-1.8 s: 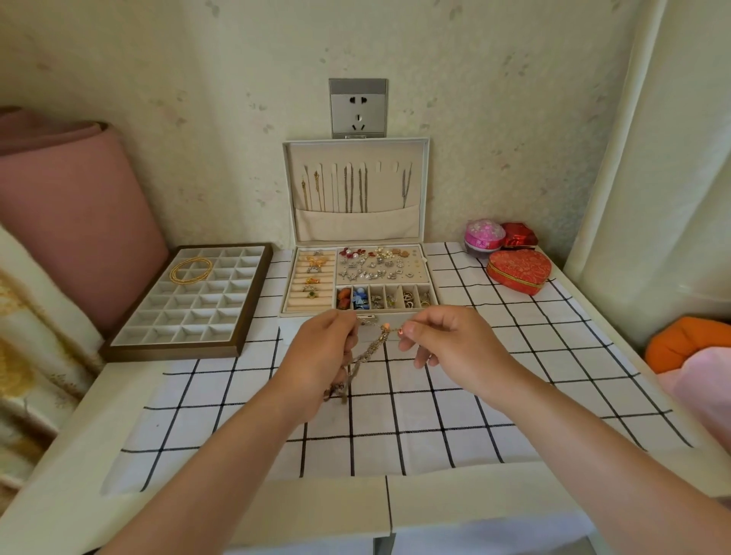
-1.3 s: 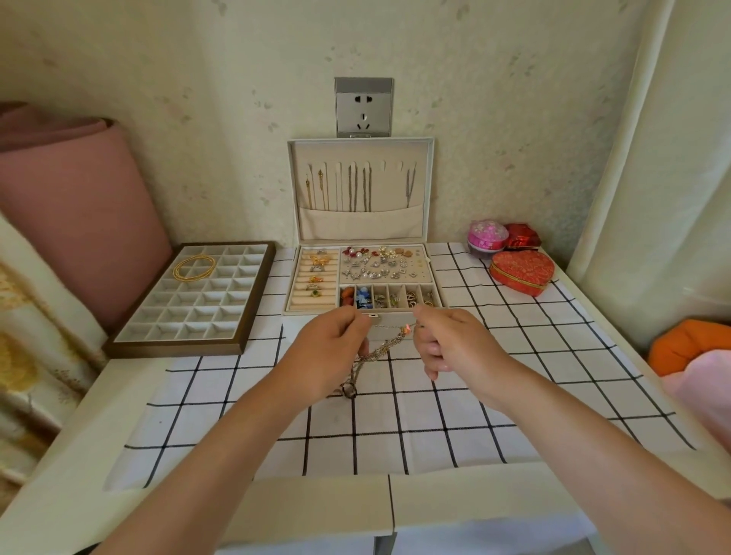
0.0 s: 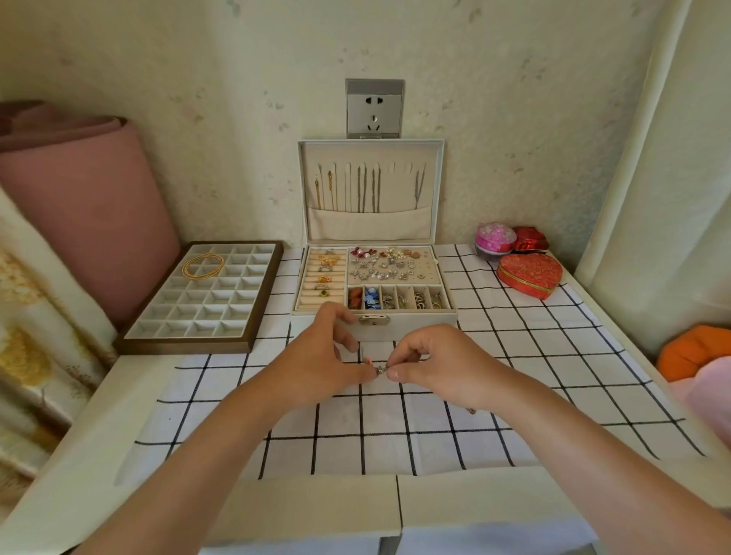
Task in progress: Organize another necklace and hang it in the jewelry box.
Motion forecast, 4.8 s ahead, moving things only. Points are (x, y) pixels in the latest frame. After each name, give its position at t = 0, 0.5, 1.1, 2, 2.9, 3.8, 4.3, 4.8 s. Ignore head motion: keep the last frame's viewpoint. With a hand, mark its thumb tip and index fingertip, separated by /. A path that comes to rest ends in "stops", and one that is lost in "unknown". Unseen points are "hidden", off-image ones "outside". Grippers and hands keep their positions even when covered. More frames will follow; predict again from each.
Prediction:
left hand: (376, 371)/(361, 328) (381, 360)/(385, 339) (386, 351)/(390, 346) (386, 345)/(384, 346) (385, 343)/(377, 350) (382, 338)/(384, 345) (376, 331)/(385, 347) (374, 331)/(382, 344)
right hand: (385, 370)/(385, 369) (395, 342)/(384, 351) (397, 336)/(386, 336) (388, 332)/(387, 342) (384, 342)/(387, 355) (385, 337)/(380, 346) (389, 337)/(389, 347) (391, 348)/(392, 365)

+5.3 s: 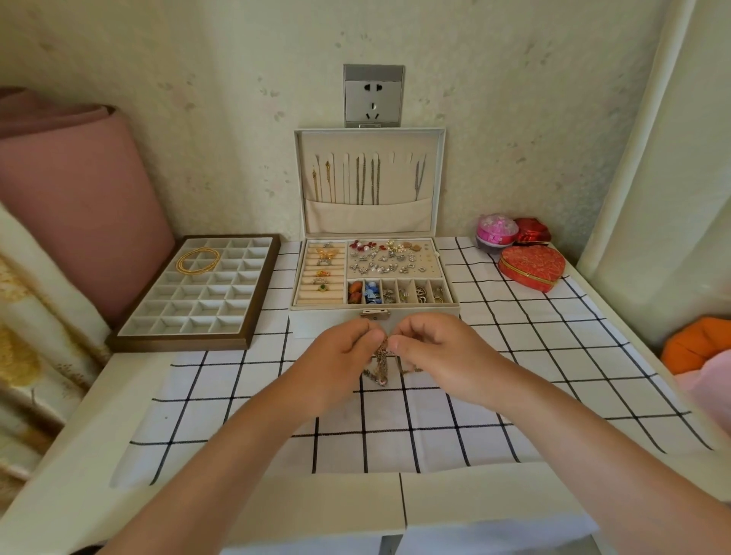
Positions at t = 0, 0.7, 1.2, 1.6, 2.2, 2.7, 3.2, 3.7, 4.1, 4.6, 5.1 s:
tangled necklaces with pendants: (380, 363) (376, 359) (367, 344) (365, 346) (384, 346) (389, 345) (364, 366) (379, 374) (390, 374) (371, 393) (341, 405)
left hand: (380, 329)/(391, 349) (370, 348)/(372, 352) (365, 350)/(375, 343) (363, 358)/(378, 355) (377, 353)/(397, 355) (379, 338)/(395, 340) (372, 340)/(385, 349) (377, 344)/(389, 359) (363, 357)/(380, 350) (332, 413)/(340, 408) (307, 400)/(320, 383)
right hand: (386, 339)/(387, 351) (396, 330)/(396, 345) (400, 308)/(392, 330) (394, 318)/(387, 323) (406, 310)/(403, 305) (424, 310)/(409, 317) (420, 351)/(417, 370) (399, 351)/(424, 370) (431, 350)/(425, 342) (383, 376)/(365, 362) (350, 409)/(337, 376)

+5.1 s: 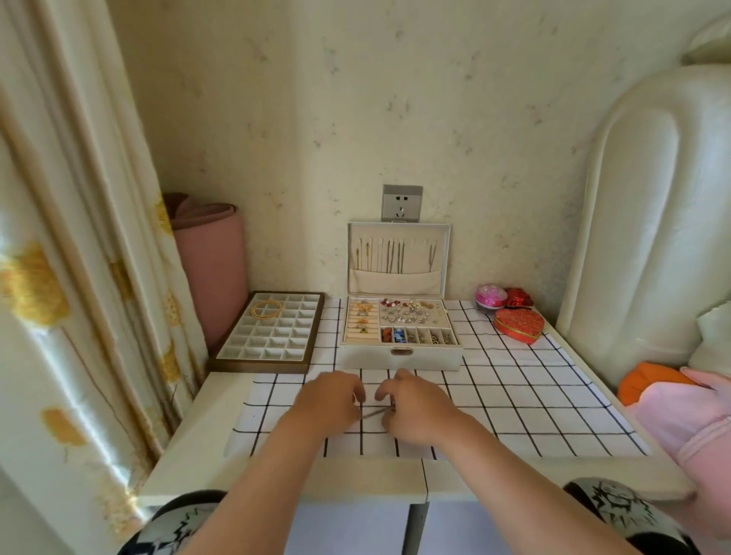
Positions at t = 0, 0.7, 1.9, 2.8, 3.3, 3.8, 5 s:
tangled necklaces with pendants: (379, 411) (393, 403) (380, 384) (382, 381) (385, 376) (385, 379) (395, 363)
left hand: (356, 405)/(364, 395) (343, 399)/(349, 396) (382, 366)/(391, 372) (384, 371)/(384, 370) (384, 351)/(386, 349) (396, 357)/(390, 359) (384, 321)/(388, 335)
right hand: (385, 414)/(375, 393) (411, 402)/(393, 393) (400, 355)/(390, 346) (393, 359)/(388, 363) (392, 354)/(388, 347) (392, 350)/(392, 345) (401, 345)/(392, 352)

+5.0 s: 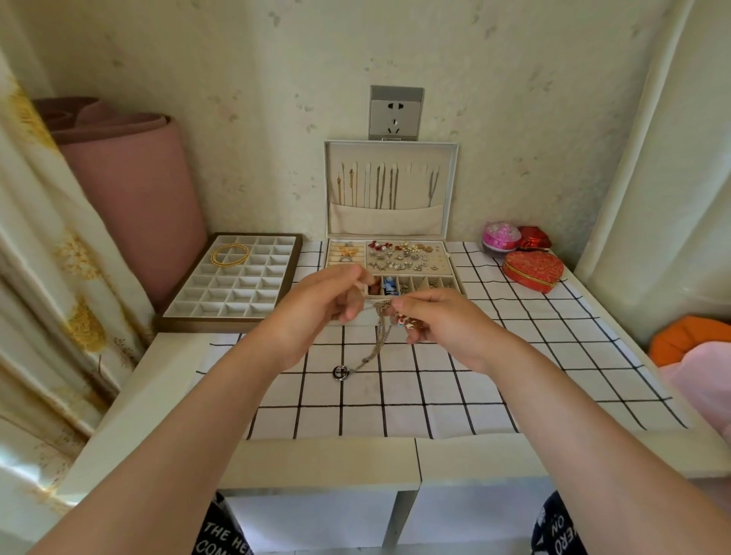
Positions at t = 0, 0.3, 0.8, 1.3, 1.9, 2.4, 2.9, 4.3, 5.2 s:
tangled necklaces with pendants: (383, 324) (371, 337) (380, 324) (389, 325) (385, 311) (391, 318) (400, 330) (358, 325) (365, 336)
left hand: (368, 271)/(374, 289) (359, 305)/(357, 315) (371, 304)/(360, 312) (327, 283)/(336, 305) (333, 300)/(334, 284) (318, 292)/(333, 285) (322, 267)/(328, 268) (352, 299)/(365, 279) (363, 294)/(374, 310)
right hand: (391, 300)/(379, 310) (381, 325)/(376, 326) (388, 308)/(376, 314) (405, 317)/(382, 317) (385, 302)/(381, 299) (392, 301)/(387, 301) (383, 311)/(383, 321) (386, 293)/(384, 298) (379, 297)/(374, 302)

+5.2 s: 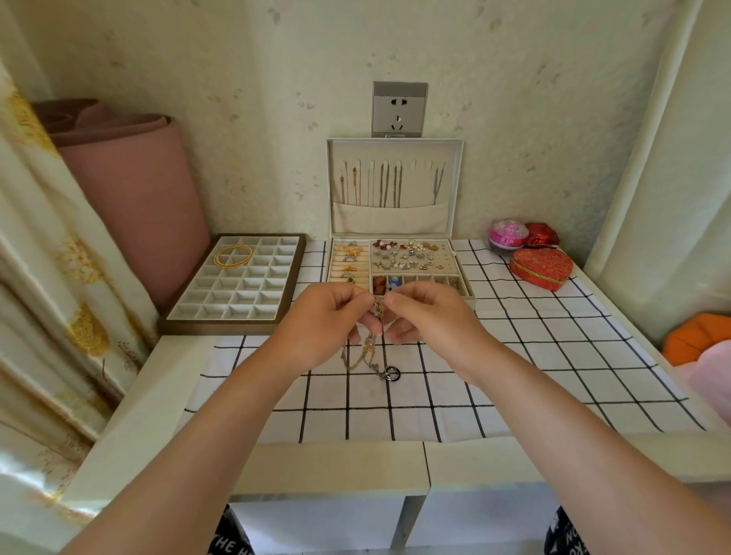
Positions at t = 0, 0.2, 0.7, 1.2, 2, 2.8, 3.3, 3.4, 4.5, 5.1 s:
tangled necklaces with pendants: (371, 338) (373, 340) (378, 334) (376, 342) (378, 344) (386, 332) (390, 322) (401, 315) (380, 318) (380, 315)
left hand: (368, 295)/(380, 311) (368, 292)/(375, 315) (366, 291)/(361, 297) (384, 317)/(381, 314) (375, 305)/(382, 317) (350, 290)/(358, 304) (344, 253)/(332, 287) (337, 252)/(328, 281) (332, 287)/(336, 292) (368, 316)/(389, 292)
right hand: (385, 298)/(380, 302) (376, 312)/(369, 315) (378, 300)/(378, 315) (380, 307)/(379, 297) (380, 323)/(378, 318) (390, 323)/(378, 313) (407, 289)/(388, 296) (409, 287)/(395, 292) (387, 298)/(383, 305) (385, 297)/(370, 299)

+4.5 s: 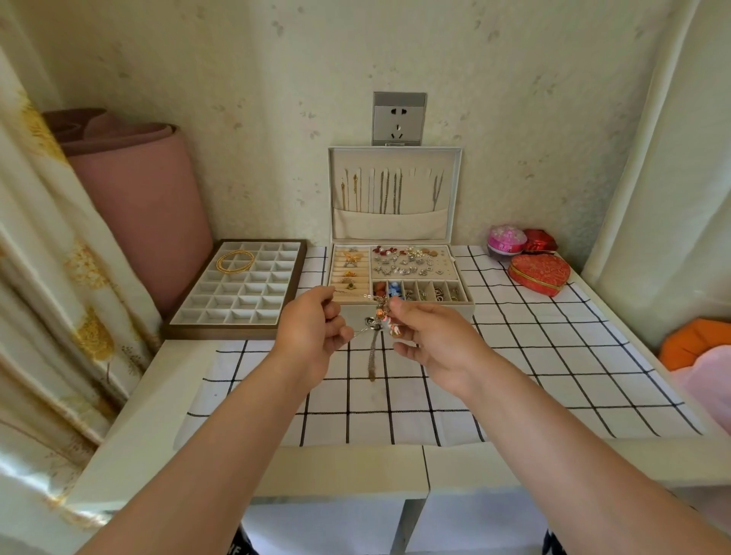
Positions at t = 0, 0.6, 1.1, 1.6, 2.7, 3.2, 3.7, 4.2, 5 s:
tangled necklaces with pendants: (380, 323) (380, 321) (392, 324) (394, 336) (393, 352) (395, 355) (401, 346) (384, 344) (398, 318)
left hand: (333, 293)/(336, 297) (368, 321)/(389, 297) (377, 315)/(389, 318) (383, 329)/(384, 318) (383, 319)/(386, 326) (378, 325)/(385, 352) (379, 317)/(388, 306) (393, 321)/(393, 328) (369, 278)/(356, 307)
right hand: (387, 304)/(383, 311) (385, 302)/(370, 305) (399, 305)/(386, 320) (399, 312)/(388, 322) (392, 320)/(384, 323) (399, 323)/(398, 336) (403, 320)/(397, 330) (385, 332)/(390, 328) (404, 301)/(400, 315)

